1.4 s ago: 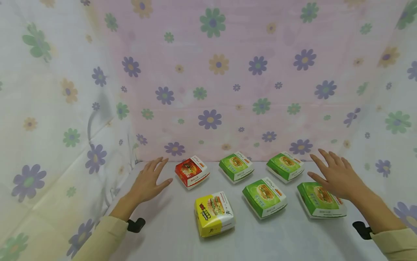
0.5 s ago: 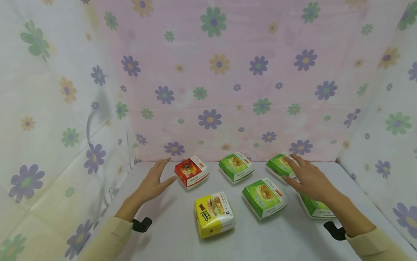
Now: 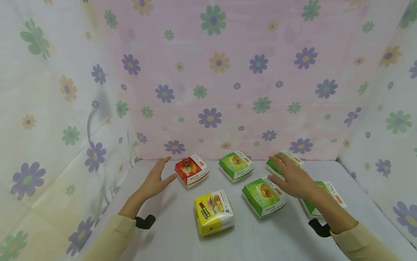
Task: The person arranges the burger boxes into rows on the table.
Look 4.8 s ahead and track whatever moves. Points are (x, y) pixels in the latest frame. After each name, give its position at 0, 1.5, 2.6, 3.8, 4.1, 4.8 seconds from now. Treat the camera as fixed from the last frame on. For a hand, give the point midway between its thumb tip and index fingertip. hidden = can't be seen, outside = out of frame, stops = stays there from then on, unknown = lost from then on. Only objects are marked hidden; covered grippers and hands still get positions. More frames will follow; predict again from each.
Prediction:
left hand: (169, 166) (171, 163) (173, 164) (178, 164) (176, 163) (174, 171)
right hand: (265, 167) (218, 159) (200, 163) (196, 171) (197, 172) (198, 162)

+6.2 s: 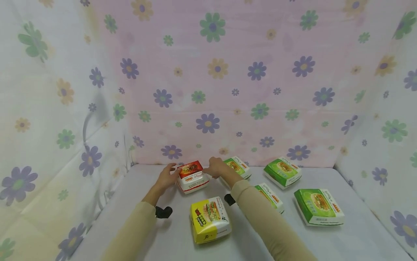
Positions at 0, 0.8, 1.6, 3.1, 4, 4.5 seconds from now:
left hand: (174, 167) (179, 174) (179, 171) (172, 173) (190, 200) (194, 208)
right hand: (202, 170) (199, 174) (198, 174) (209, 178) (213, 197) (211, 202)

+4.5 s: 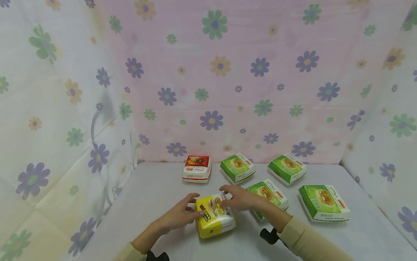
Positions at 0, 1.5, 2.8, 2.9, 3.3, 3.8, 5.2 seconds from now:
yellow and white burger box: (216, 215) (212, 213) (211, 213) (211, 213) (212, 213) (210, 212) (195, 205)
left hand: (198, 204) (196, 200) (193, 200) (191, 201) (193, 203) (195, 201) (181, 194)
right hand: (215, 198) (219, 199) (220, 204) (219, 202) (215, 201) (218, 207) (202, 201)

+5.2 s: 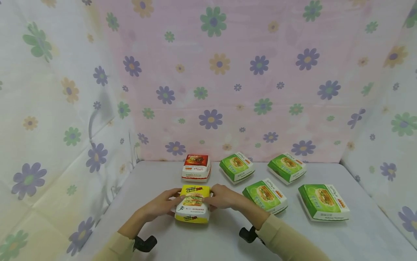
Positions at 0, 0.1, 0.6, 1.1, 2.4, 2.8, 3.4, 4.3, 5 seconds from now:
left hand: (180, 193) (179, 193) (174, 195) (172, 193) (190, 179) (206, 176) (217, 171) (221, 165) (223, 170)
right hand: (201, 200) (200, 200) (195, 204) (199, 205) (226, 194) (243, 187) (257, 169) (248, 154) (244, 160)

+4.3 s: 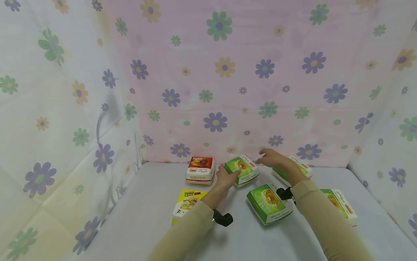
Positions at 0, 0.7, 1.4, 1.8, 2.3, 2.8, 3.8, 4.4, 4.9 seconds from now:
right hand: (253, 157) (249, 163) (248, 168) (249, 173) (250, 160) (249, 165) (252, 165) (250, 173) (247, 179)

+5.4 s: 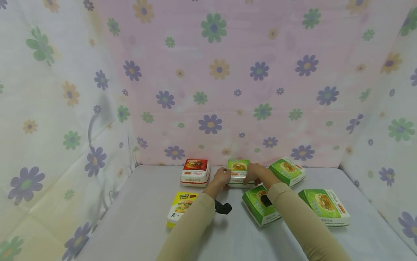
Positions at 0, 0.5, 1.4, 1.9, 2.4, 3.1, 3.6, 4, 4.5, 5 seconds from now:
left hand: (224, 169) (222, 168) (221, 166) (223, 167) (235, 181) (247, 196) (247, 197) (247, 196) (246, 196) (243, 192)
right hand: (242, 181) (241, 179) (246, 175) (257, 176) (267, 183) (266, 190) (265, 189) (263, 188) (266, 192) (270, 198)

